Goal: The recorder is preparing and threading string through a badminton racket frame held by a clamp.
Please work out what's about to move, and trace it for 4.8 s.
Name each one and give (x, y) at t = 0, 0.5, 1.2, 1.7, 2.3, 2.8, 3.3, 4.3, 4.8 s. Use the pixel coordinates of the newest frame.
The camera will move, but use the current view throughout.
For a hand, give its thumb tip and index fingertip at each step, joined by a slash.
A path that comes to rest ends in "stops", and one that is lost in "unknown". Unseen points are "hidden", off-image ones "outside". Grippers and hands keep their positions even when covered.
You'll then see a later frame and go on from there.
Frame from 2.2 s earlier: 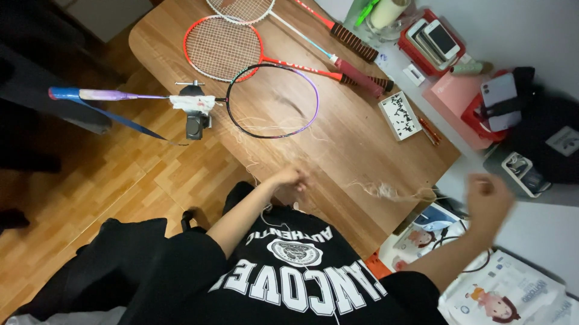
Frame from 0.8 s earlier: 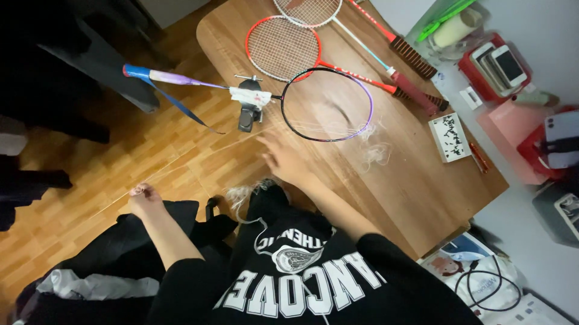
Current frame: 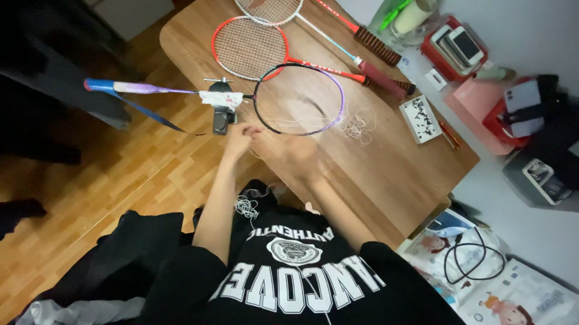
white racket string: (355, 128) (349, 130) (355, 144) (340, 141) (336, 138) (341, 137) (335, 139) stops
left hand: (254, 133)/(261, 133) (326, 146)/(328, 139) (332, 143)/(335, 142) (329, 142)/(328, 141) (333, 150)/(328, 141) (344, 145)/(344, 142) (333, 154)/(330, 146) (331, 151)/(329, 148) (323, 148)/(323, 146)
right hand: (285, 147)/(280, 142) (339, 134)/(343, 134) (374, 151)/(379, 155) (364, 147)/(364, 143) (337, 147)/(339, 145) (344, 142)/(340, 145) (339, 141)/(341, 141) (333, 150)/(336, 148) (327, 148)/(328, 147)

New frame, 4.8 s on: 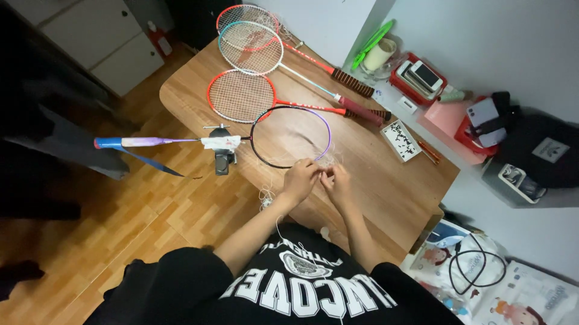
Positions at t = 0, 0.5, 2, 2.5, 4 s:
white racket string: (326, 163) (324, 166) (336, 173) (330, 170) (327, 171)
left hand: (318, 174)/(318, 172) (324, 174)/(321, 171) (334, 170)/(333, 165) (330, 177)/(334, 163) (326, 167)/(323, 166)
right hand: (322, 174)/(323, 173) (324, 170)/(325, 169) (340, 165)/(338, 165) (338, 166)/(339, 164) (335, 159)/(327, 160)

